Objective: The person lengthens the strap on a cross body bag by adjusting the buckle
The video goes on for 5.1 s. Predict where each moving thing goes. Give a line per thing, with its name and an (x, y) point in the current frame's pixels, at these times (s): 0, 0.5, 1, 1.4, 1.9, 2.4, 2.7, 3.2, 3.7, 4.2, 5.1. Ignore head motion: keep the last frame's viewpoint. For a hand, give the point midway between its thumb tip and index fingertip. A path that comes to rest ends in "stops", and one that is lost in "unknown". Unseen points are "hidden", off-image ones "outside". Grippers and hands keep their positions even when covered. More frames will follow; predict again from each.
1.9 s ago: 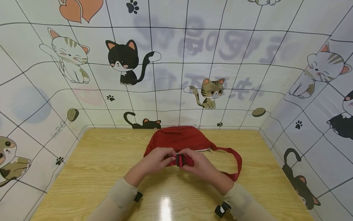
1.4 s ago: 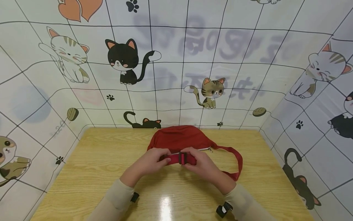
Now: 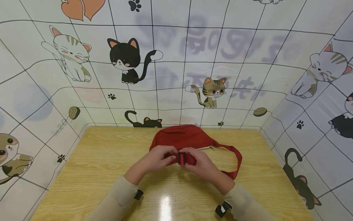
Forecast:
left hand: (179, 158) (171, 161) (177, 160) (179, 160) (179, 162) (178, 163) (179, 163) (178, 163) (178, 163) (175, 163) (174, 163)
right hand: (184, 159) (185, 159) (181, 160) (182, 160) (180, 162) (178, 162) (179, 163) (184, 160) (180, 161) (186, 159) (193, 158)

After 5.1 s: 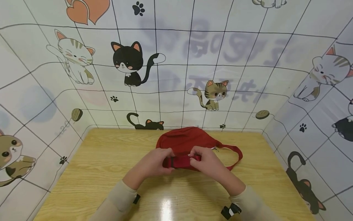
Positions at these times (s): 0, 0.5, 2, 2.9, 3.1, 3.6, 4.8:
left hand: (176, 165) (176, 166) (172, 166) (167, 166) stops
right hand: (195, 160) (191, 162) (207, 162) (217, 166) (223, 166) (205, 166) (212, 163)

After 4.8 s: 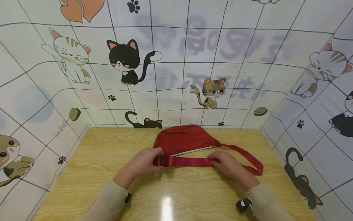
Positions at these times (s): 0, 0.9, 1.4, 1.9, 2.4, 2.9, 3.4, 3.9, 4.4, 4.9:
right hand: (211, 161) (184, 159) (197, 158) (206, 157) (208, 158) (208, 158) (185, 161) (173, 160) (170, 160) (169, 159)

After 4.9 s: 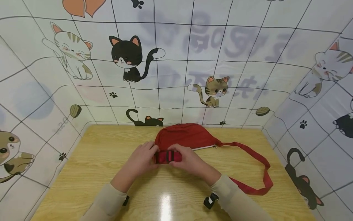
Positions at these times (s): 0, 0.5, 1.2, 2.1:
left hand: (161, 161) (163, 158) (154, 154) (150, 157)
right hand: (171, 158) (169, 157) (182, 154) (177, 166)

